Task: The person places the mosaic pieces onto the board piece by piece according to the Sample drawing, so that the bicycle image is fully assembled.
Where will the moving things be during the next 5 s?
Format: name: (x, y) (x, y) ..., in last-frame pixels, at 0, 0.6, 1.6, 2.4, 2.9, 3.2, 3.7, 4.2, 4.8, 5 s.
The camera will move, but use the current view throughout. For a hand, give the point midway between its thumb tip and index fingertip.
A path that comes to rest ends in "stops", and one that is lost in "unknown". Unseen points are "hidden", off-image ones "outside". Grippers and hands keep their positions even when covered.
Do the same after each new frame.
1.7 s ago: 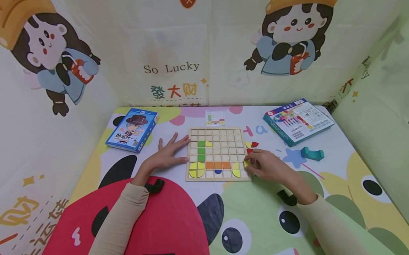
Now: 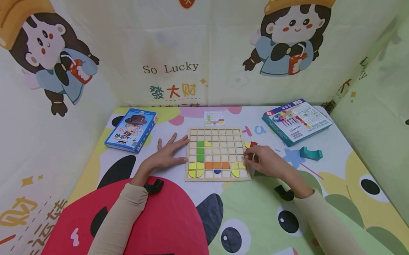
yellow quarter-circle mosaic piece: (247, 145) (247, 144) (248, 143) (252, 143) (253, 143) (253, 143) (254, 144) (256, 156) (259, 166) (259, 167)
right hand: (245, 162) (248, 146) (247, 145) (249, 145) (249, 146) (249, 145) (251, 147) (253, 161) (255, 174) (256, 174)

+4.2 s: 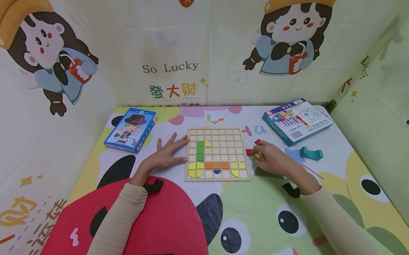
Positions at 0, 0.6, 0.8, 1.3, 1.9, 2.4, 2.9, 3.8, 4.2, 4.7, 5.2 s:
yellow quarter-circle mosaic piece: (256, 156) (259, 166) (259, 167) (258, 167) (259, 167) (259, 167) (254, 168) (246, 172) (244, 172) stops
right hand: (253, 161) (255, 174) (256, 174) (257, 172) (258, 172) (258, 172) (253, 173) (246, 178) stops

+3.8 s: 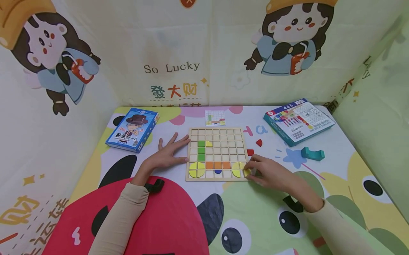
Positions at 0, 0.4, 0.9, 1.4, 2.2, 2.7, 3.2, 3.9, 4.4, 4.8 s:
red square mosaic piece: (251, 152) (251, 152) (251, 152) (251, 152) (251, 152) (251, 152) (250, 152) (251, 153) (245, 155) (243, 156)
right hand: (247, 178) (245, 178) (244, 177) (244, 177) (252, 158) (252, 155) (252, 155) (253, 156) (246, 159) (244, 160)

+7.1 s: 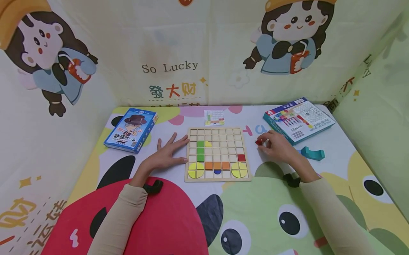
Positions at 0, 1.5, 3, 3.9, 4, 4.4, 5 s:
red quarter-circle mosaic piece: (259, 142) (258, 142) (258, 144) (253, 146) (251, 147) (243, 152) (235, 157)
right hand: (259, 146) (260, 145) (261, 146) (255, 148) (253, 149) (245, 154) (237, 161)

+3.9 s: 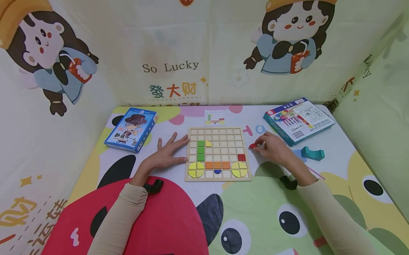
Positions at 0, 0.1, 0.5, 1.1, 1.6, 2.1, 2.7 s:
red quarter-circle mosaic piece: (253, 146) (251, 147) (243, 152) (235, 157) (234, 157) (234, 157) hidden
right hand: (255, 148) (253, 149) (245, 154) (237, 160) stops

